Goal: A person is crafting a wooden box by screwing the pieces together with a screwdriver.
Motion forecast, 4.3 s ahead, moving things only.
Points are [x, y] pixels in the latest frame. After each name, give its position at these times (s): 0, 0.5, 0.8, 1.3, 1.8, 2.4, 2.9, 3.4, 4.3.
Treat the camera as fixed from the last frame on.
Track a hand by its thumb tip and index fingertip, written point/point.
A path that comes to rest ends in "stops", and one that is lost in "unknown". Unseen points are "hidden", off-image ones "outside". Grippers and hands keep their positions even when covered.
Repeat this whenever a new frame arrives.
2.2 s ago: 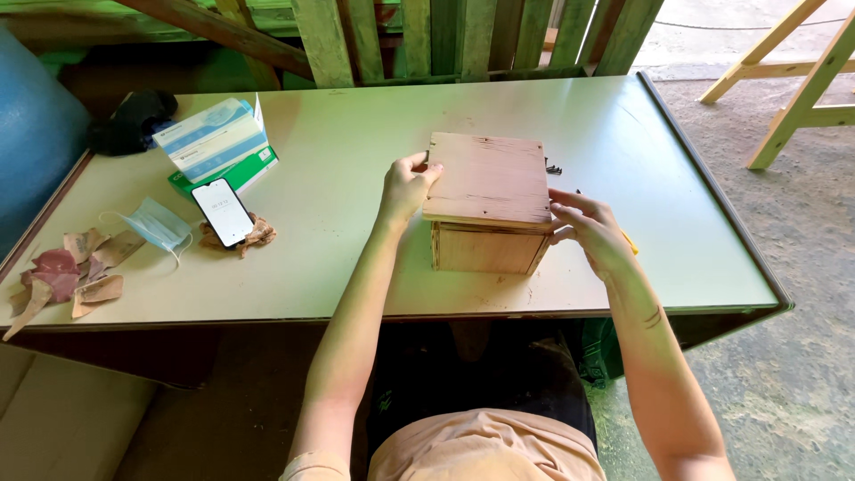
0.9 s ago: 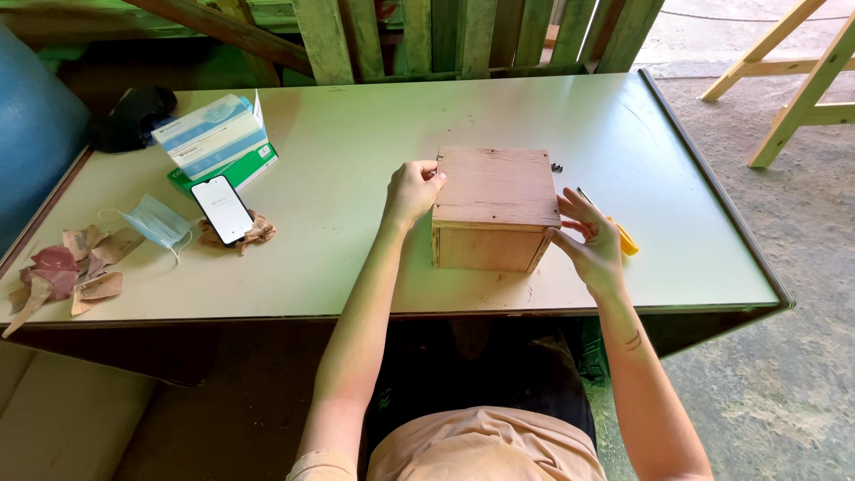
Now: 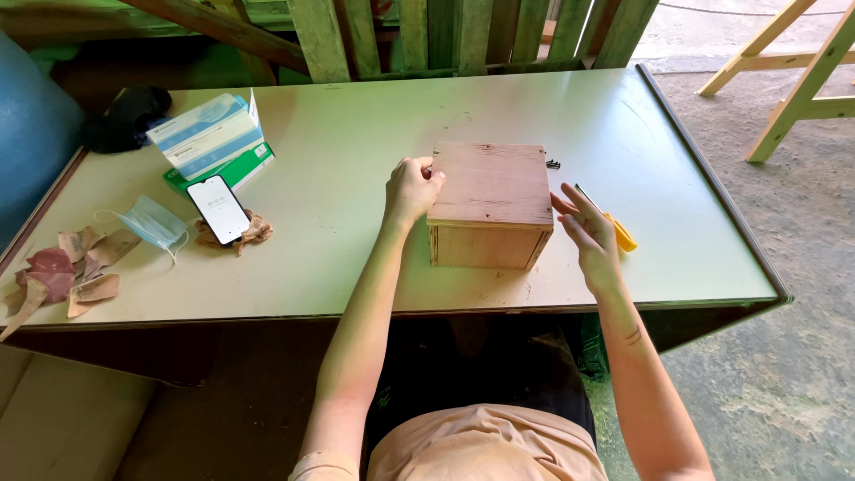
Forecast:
bunch of small dark screws: [553, 163] [553, 163] [553, 163] [553, 163] [553, 163] [553, 163] [550, 161] [548, 160] [664, 202]
left hand: [440, 177]/[438, 171] [442, 175]/[427, 160] [444, 180]/[429, 162] [445, 182]/[429, 162] [444, 178]/[430, 158] [443, 183]/[430, 158] [439, 184]/[426, 159] stops
right hand: [563, 216]/[563, 183] [565, 224]/[567, 170] [564, 233]/[566, 179] [562, 234]/[569, 181] [562, 231]/[571, 179] [579, 196]/[575, 169] [548, 167]/[536, 152] [552, 164]/[546, 164] [663, 201]/[663, 197]

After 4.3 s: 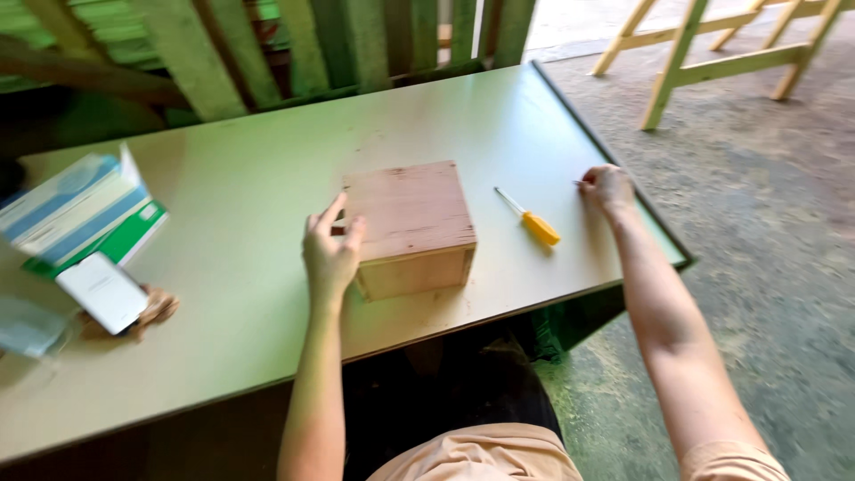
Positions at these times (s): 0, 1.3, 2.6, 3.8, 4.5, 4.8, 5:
plywood box lid: [407, 208] [407, 208] [410, 210] [395, 157] [389, 169] stops
single dark screw: hidden [522, 153] [459, 170] [463, 106] [472, 109] [478, 113] [475, 123]
left hand: [358, 220]/[341, 195] [359, 221]/[341, 197] [367, 226]/[345, 191] [380, 212]/[318, 149] [367, 223]/[309, 169] [357, 214]/[290, 173] [349, 208]/[289, 168]
right hand: [581, 182]/[580, 178] [531, 159]/[522, 152] [468, 171]/[464, 170] [471, 100]/[470, 113] [479, 102]/[475, 114] [485, 109]/[478, 116] [485, 120]/[477, 125]

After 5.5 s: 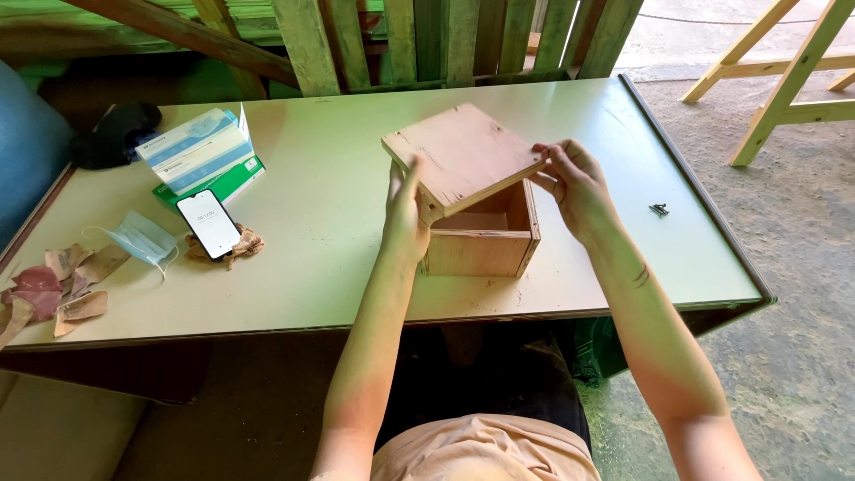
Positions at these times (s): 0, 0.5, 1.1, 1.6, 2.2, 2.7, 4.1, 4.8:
plywood box lid: [464, 158] [484, 180] [492, 179] [477, 175] [480, 186] stops
single dark screw: [546, 150] hidden hidden hidden [546, 172] stops
left hand: [415, 154]/[398, 147] [448, 182]/[449, 139] [433, 149]/[446, 139] [453, 153]/[425, 134] [447, 169]/[420, 150] [449, 171]/[426, 154] stops
right hand: [556, 148]/[548, 152] [554, 108]/[545, 112] [540, 117]/[536, 124] [556, 138]/[548, 145] [553, 172]/[546, 179] stops

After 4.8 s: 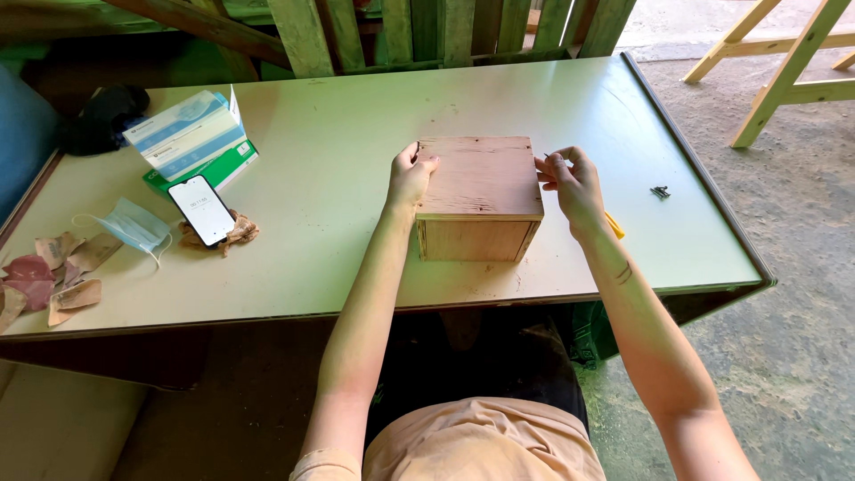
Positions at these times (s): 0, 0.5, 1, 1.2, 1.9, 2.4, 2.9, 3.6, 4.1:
yellow-handled screwdriver: [611, 223] [611, 223] [611, 223] [611, 223] [611, 223] [611, 223] [595, 191] [607, 152] [607, 148]
single dark screw: [546, 156] [545, 158] [532, 201] [534, 203] stops
right hand: [554, 155]/[548, 163] [552, 156]/[546, 165] [540, 193]/[537, 196] [536, 197]/[540, 202] [538, 200]/[542, 201] [539, 173]/[556, 178] [600, 196]/[601, 190] [605, 141]/[587, 143] [568, 125]/[594, 114]

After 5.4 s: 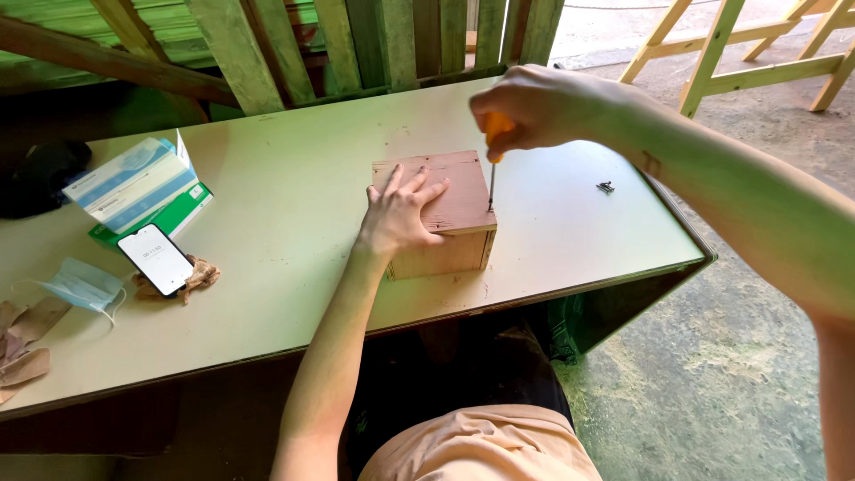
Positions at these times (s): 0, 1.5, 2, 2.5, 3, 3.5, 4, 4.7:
left hand: [446, 243]/[448, 182] [454, 224]/[445, 165] [466, 201]/[431, 153] [460, 232]/[448, 163] [434, 247]/[447, 174] [428, 250]/[443, 171] [435, 249]/[444, 170] [454, 252]/[464, 167]
right hand: [494, 161]/[490, 132] [509, 111]/[513, 89] [499, 105]/[496, 108] [504, 107]/[493, 101] [499, 114]/[485, 88] [497, 124]/[481, 93] [494, 137]/[506, 98] [505, 135]/[511, 99]

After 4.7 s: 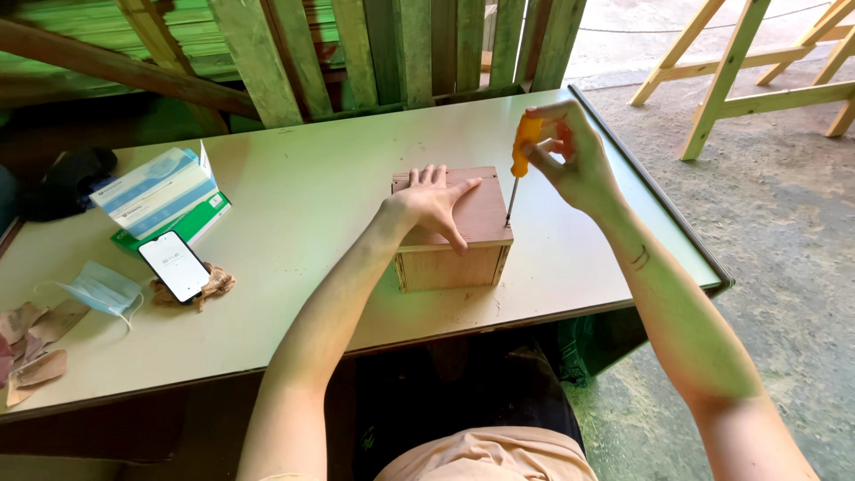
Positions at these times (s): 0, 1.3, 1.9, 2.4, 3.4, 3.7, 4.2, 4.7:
left hand: [468, 262]/[479, 180] [461, 255]/[481, 181] [465, 253]/[481, 182] [465, 254]/[479, 183] [467, 255]/[481, 186] [478, 245]/[480, 187] [461, 196]/[440, 165] [463, 199]/[430, 174]
right hand: [523, 148]/[530, 113] [522, 138]/[531, 108] [532, 145]/[536, 124] [538, 142]/[535, 128] [534, 152]/[539, 134] [535, 148]/[539, 129] [518, 170]/[543, 139] [541, 155]/[548, 136]

